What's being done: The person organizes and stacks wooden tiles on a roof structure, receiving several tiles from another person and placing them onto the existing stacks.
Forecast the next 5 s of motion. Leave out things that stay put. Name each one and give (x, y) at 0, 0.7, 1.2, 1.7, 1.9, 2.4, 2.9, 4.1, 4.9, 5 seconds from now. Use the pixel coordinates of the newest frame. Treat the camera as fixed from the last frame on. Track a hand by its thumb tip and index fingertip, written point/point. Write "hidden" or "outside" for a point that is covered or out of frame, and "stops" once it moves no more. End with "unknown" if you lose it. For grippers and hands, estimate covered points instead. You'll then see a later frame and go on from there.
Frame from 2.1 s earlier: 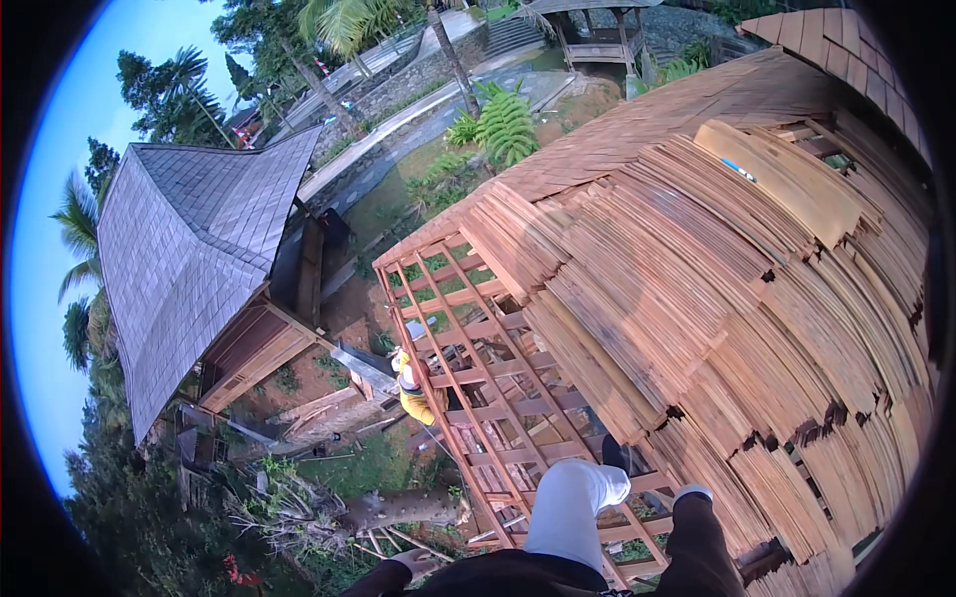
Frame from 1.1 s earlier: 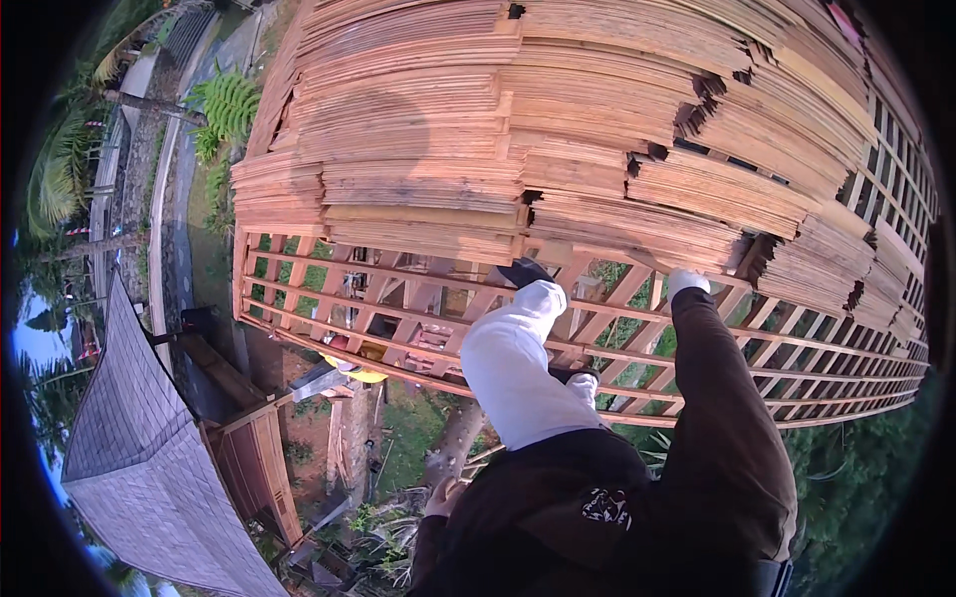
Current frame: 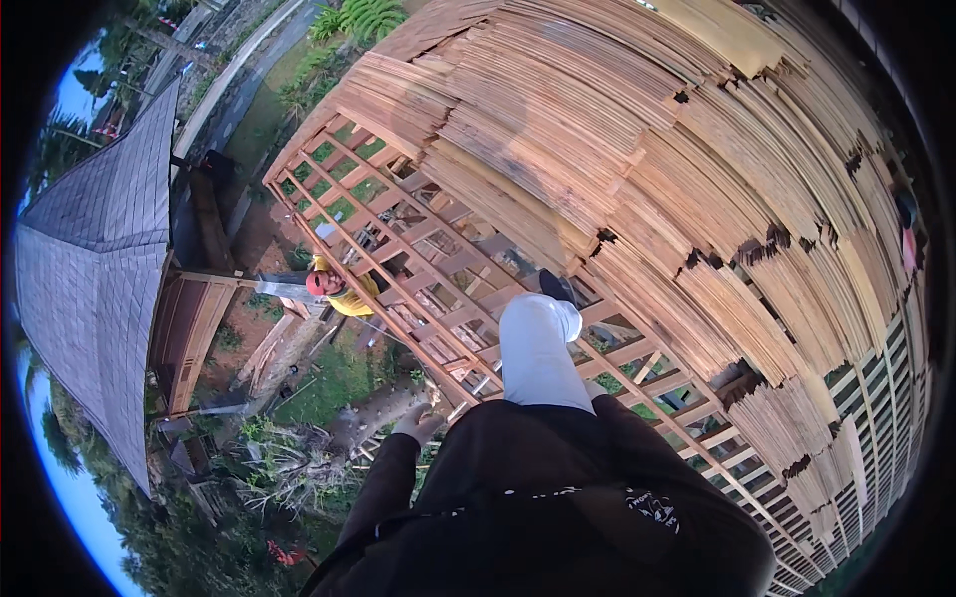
left hand: (443, 416)/(431, 405) (481, 442)/(475, 440) (475, 422)/(477, 413) (479, 437)/(485, 424) (478, 432)/(483, 419) (473, 435)/(474, 418) (421, 430)/(403, 427) (348, 456)/(341, 451) (495, 483)/(493, 481) (483, 477)/(482, 475)
right hand: (573, 383)/(573, 378) (544, 347)/(543, 315) (538, 347)/(537, 320) (533, 345)/(534, 324) (532, 346)/(534, 323) (524, 354)/(526, 333) (609, 340)/(615, 332) (629, 313)/(644, 303) (630, 363)/(636, 356) (639, 366)/(648, 358)

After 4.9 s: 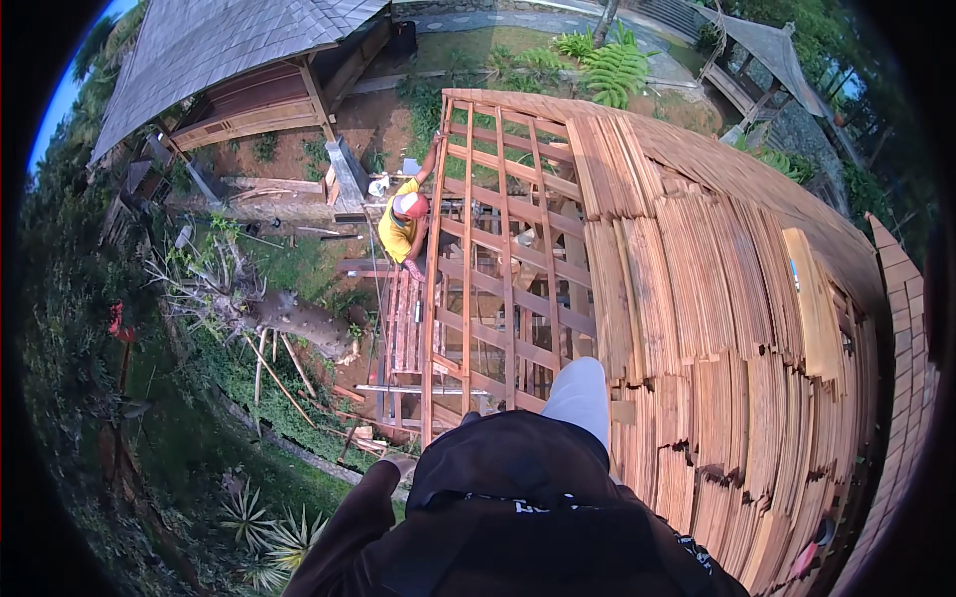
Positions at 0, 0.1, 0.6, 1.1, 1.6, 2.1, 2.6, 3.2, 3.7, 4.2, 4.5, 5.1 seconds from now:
left hand: (423, 468)/(418, 465) (423, 455)/(420, 453) (464, 401)/(457, 395) (414, 429)/(412, 429) (431, 412)/(427, 410) (428, 422)/(426, 425) (431, 420)/(431, 424) (436, 419)/(437, 418) (440, 413)/(433, 420) (440, 412)/(438, 416) (439, 414)/(437, 420) (441, 422)/(439, 419)
right hand: (601, 476)/(605, 477) (606, 483)/(613, 485) (617, 445)/(612, 447) (597, 478)/(598, 479) (606, 469)/(601, 472) (602, 473)/(602, 472) (589, 462)/(591, 462) (596, 468)/(599, 464) (600, 468)/(602, 462) (596, 468)/(598, 463) (596, 475)/(597, 473) (600, 471)/(600, 471)

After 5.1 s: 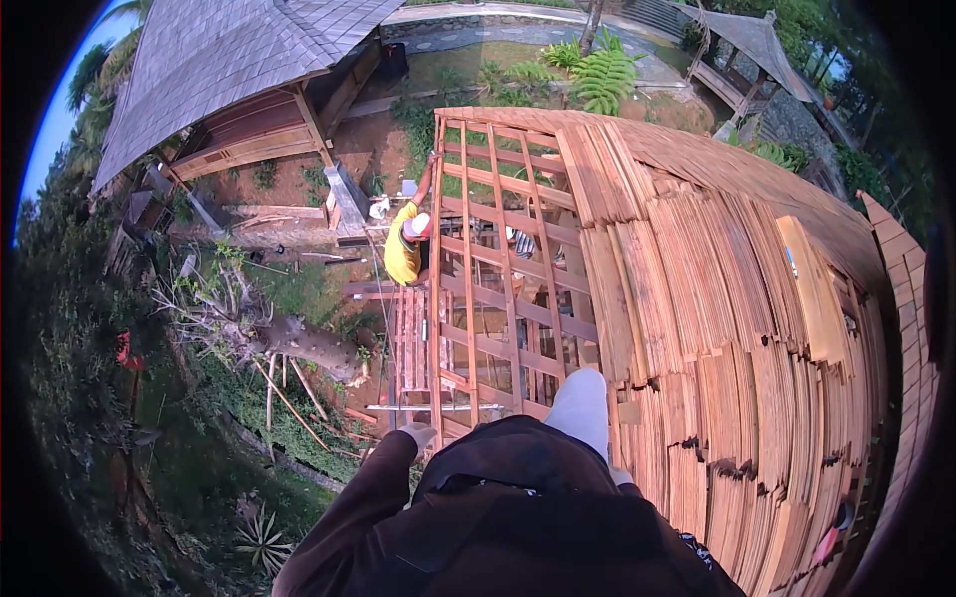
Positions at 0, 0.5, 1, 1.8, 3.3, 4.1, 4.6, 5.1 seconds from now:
left hand: (439, 435)/(437, 433) (443, 434)/(441, 434) (452, 426)/(450, 428) (441, 430)/(442, 426) (448, 429)/(455, 426) (467, 426)/(462, 427) (453, 428)/(450, 426) (457, 421)/(451, 420)

